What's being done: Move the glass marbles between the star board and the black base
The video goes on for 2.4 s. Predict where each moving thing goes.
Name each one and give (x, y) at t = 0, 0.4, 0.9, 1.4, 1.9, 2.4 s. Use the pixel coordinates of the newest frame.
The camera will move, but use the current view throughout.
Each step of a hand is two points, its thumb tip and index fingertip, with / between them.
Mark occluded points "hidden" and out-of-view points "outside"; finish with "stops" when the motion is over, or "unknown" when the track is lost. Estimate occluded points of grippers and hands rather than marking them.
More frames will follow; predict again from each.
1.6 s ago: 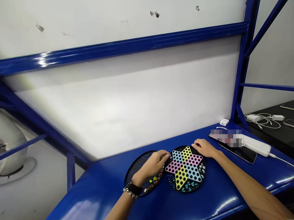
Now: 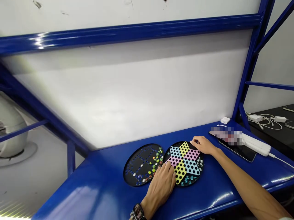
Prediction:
left hand: (174, 173)/(175, 176) (175, 176)/(175, 181) (177, 177)/(174, 183) (178, 180)/(172, 187) (150, 156)/(149, 165) (153, 177)/(156, 174)

